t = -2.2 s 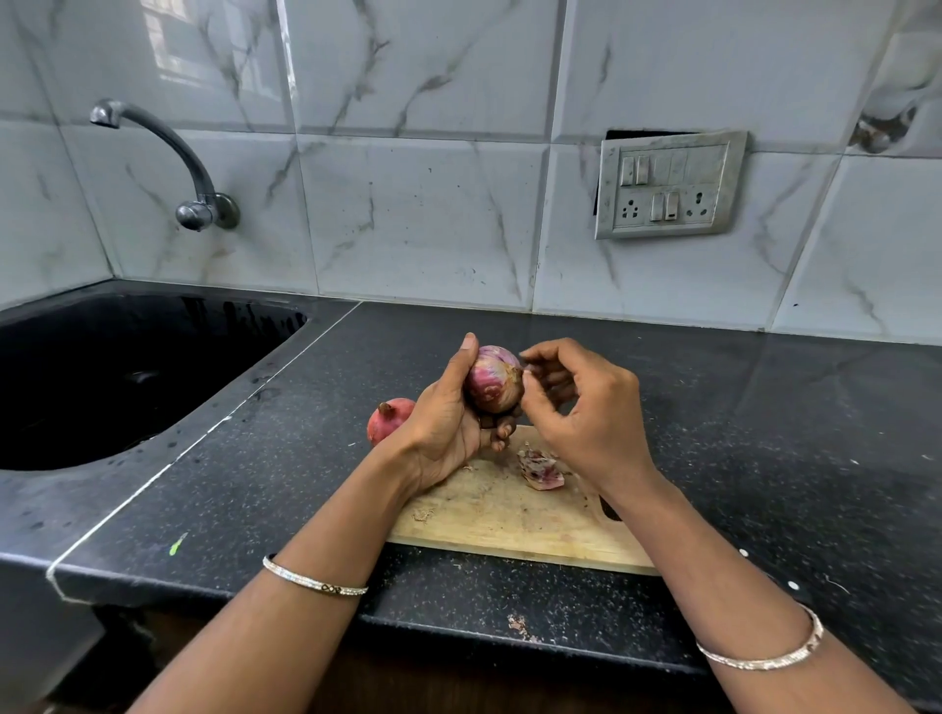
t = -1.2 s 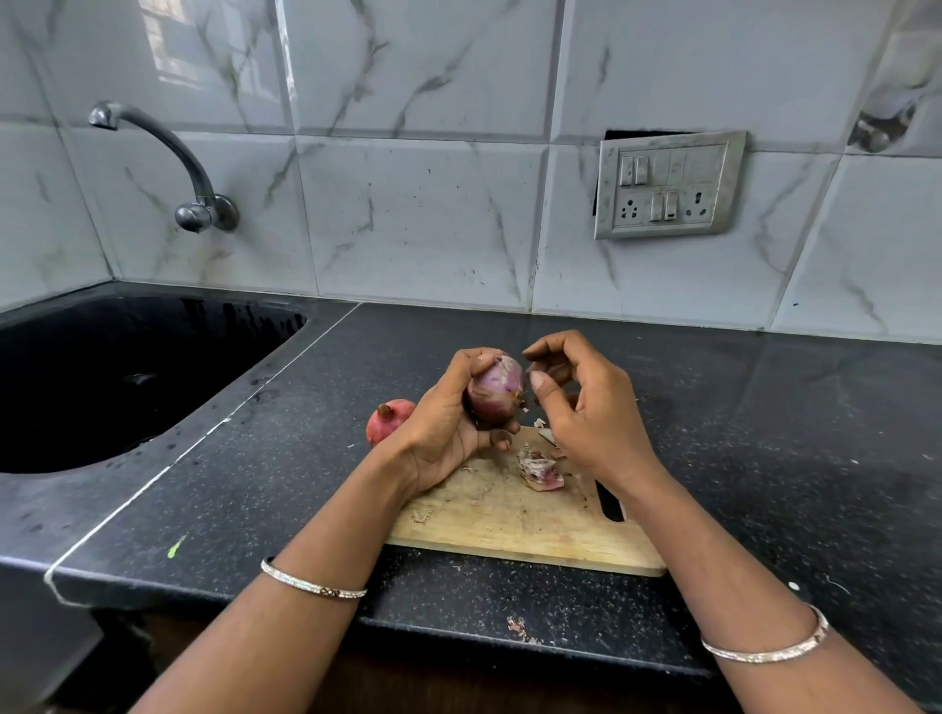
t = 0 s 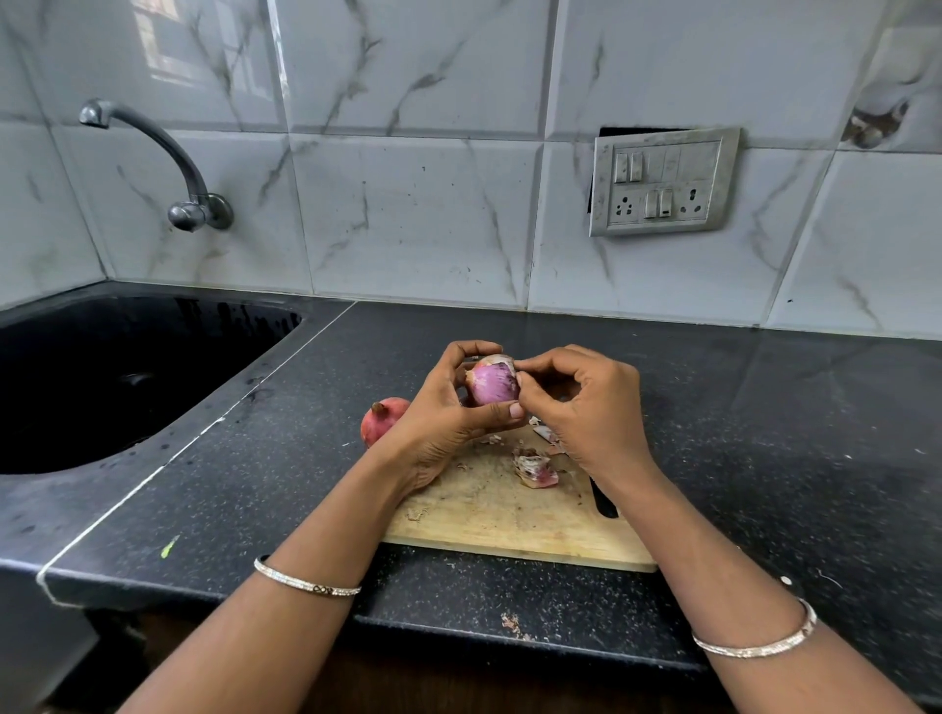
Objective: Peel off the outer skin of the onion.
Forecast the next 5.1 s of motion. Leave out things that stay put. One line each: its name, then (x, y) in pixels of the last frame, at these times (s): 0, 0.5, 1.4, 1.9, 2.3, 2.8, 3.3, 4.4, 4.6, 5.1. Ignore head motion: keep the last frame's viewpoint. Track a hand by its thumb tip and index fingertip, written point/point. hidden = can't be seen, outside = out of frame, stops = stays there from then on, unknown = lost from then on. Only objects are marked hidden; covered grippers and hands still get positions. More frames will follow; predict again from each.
left hand: (524, 419)/(503, 357) (524, 427)/(496, 357) (521, 435)/(495, 363) (518, 443)/(496, 366) (518, 444)/(501, 364) (514, 441)/(494, 364) (516, 445)/(499, 368) (520, 432)/(495, 363) (526, 435)/(498, 365) (523, 426)/(496, 360)
right hand: (525, 377)/(519, 366) (526, 378)/(529, 375) (524, 377)/(528, 376) (533, 375)/(538, 377) (535, 372)/(541, 375) (527, 383)/(509, 366) (549, 369)/(539, 364) (520, 377)/(514, 369) (525, 376)/(520, 375) (541, 364)/(539, 364)

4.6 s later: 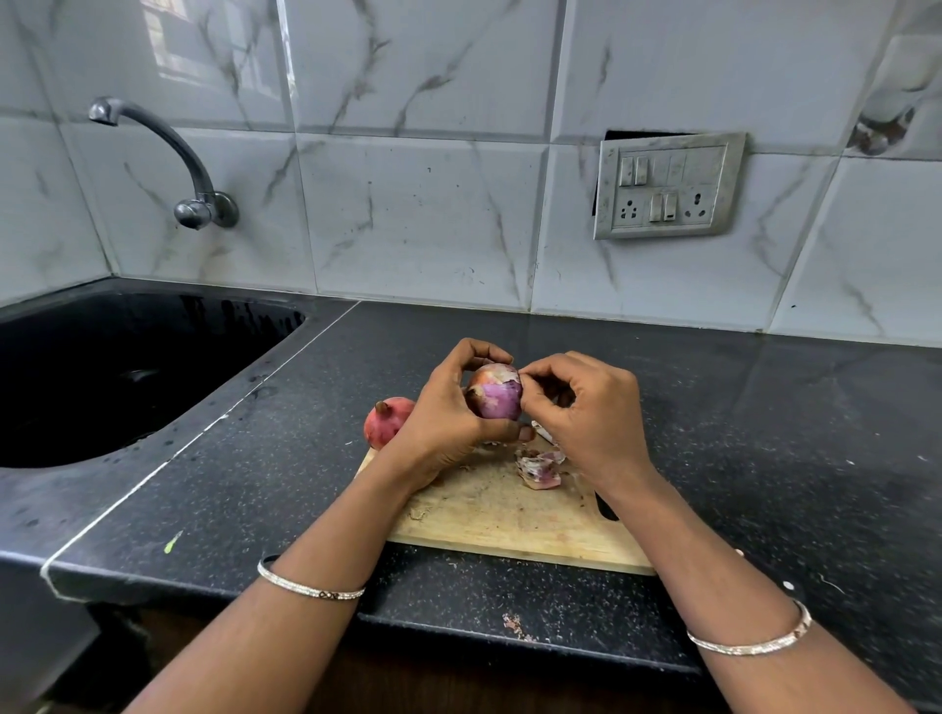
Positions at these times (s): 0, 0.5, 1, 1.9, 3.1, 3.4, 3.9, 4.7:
left hand: (529, 436)/(502, 366) (526, 427)/(499, 361) (534, 433)/(505, 362) (529, 431)/(517, 361) (527, 429)/(511, 359) (529, 434)/(520, 362) (532, 424)/(510, 358) (544, 425)/(517, 356)
right hand: (529, 378)/(524, 376) (545, 365)/(543, 365) (536, 374)/(524, 371) (518, 381)/(519, 369) (525, 380)/(523, 367) (532, 383)/(524, 379) (523, 379)/(524, 374) (552, 369)/(552, 371)

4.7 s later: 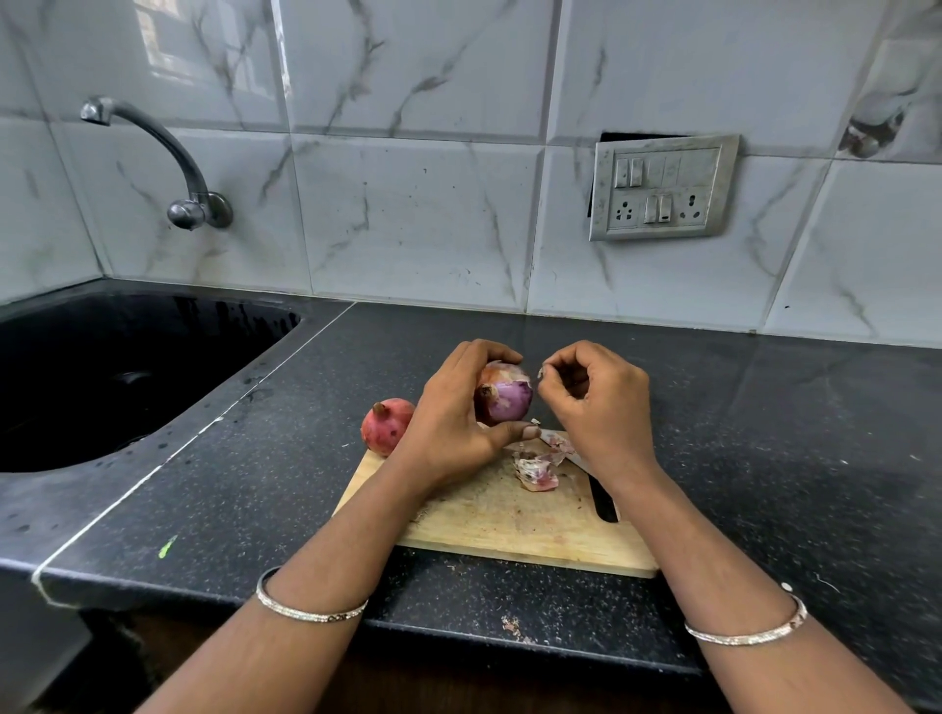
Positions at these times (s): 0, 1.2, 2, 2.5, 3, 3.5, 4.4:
right hand: (548, 371)/(549, 373) (529, 378)/(520, 373) (536, 363)/(531, 365) (553, 362)/(551, 369) (522, 377)/(524, 363) (524, 378)/(526, 367) (526, 380)/(522, 372)

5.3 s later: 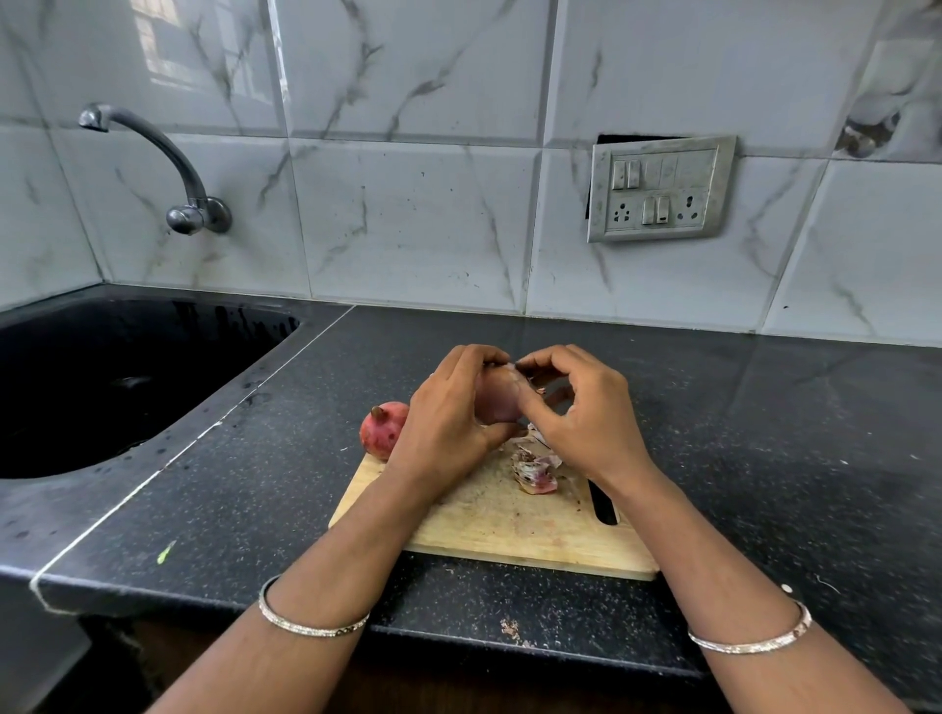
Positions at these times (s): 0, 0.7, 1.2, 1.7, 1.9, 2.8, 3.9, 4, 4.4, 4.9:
right hand: (516, 384)/(520, 370) (525, 382)/(523, 371) (524, 386)/(517, 371) (533, 382)/(526, 375) (526, 384)/(519, 367) (527, 380)/(527, 367) (526, 387)/(528, 382) (527, 386)/(532, 382) (549, 375)/(552, 376) (527, 376)/(524, 372)

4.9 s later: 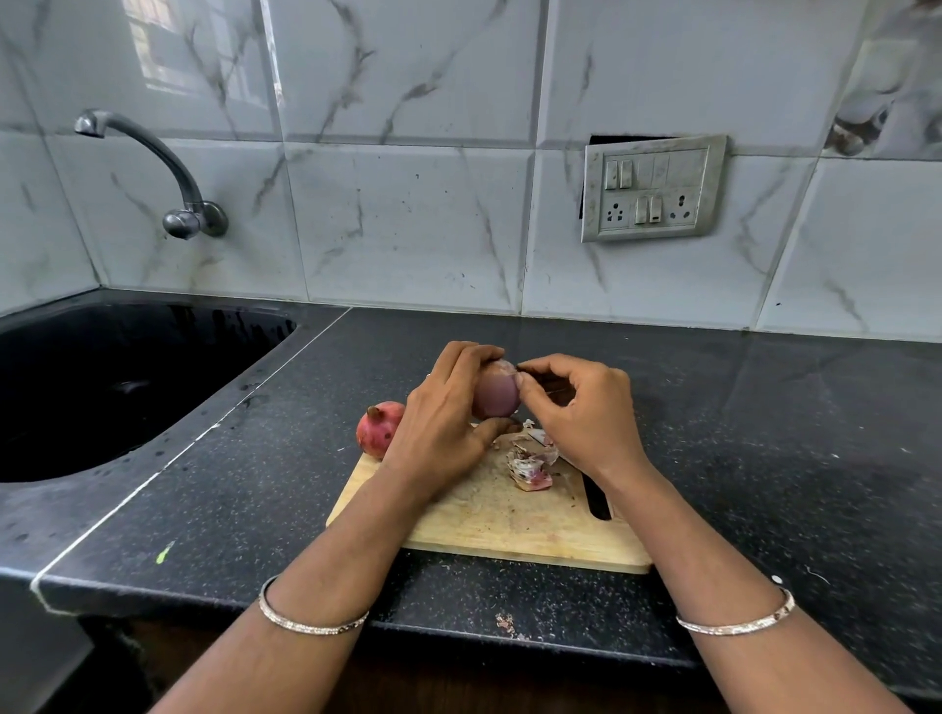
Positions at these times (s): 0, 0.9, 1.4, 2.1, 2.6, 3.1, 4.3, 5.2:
left hand: (517, 418)/(498, 353) (518, 423)/(501, 355) (526, 415)/(503, 344) (515, 393)/(482, 346) (523, 416)/(487, 350) (519, 422)/(499, 351) (516, 423)/(502, 356) (512, 417)/(495, 349)
right hand: (521, 374)/(518, 370) (530, 378)/(524, 376) (540, 369)/(535, 371) (542, 380)/(548, 410) (553, 365)/(531, 370) (520, 381)/(513, 365) (525, 383)/(525, 378) (517, 369)/(522, 369)

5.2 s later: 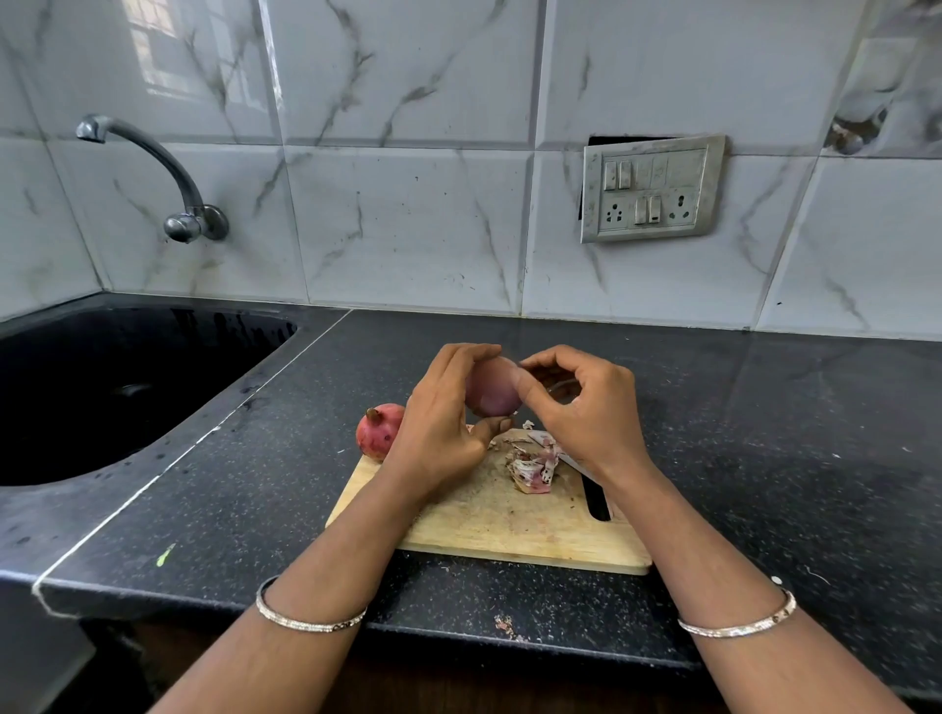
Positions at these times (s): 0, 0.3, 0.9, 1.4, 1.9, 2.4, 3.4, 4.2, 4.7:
left hand: (511, 418)/(494, 350) (509, 420)/(496, 353) (506, 420)/(494, 351) (505, 423)/(497, 355) (515, 419)/(498, 353) (515, 419)/(495, 355) (517, 409)/(479, 353) (514, 410)/(496, 349) (515, 396)/(491, 348)
right hand: (515, 370)/(520, 370) (518, 375)/(519, 366) (513, 377)/(517, 363) (521, 379)/(518, 367) (534, 375)/(534, 376) (551, 374)/(551, 381) (565, 376)/(571, 382) (528, 381)/(525, 377) (547, 385)/(530, 378)

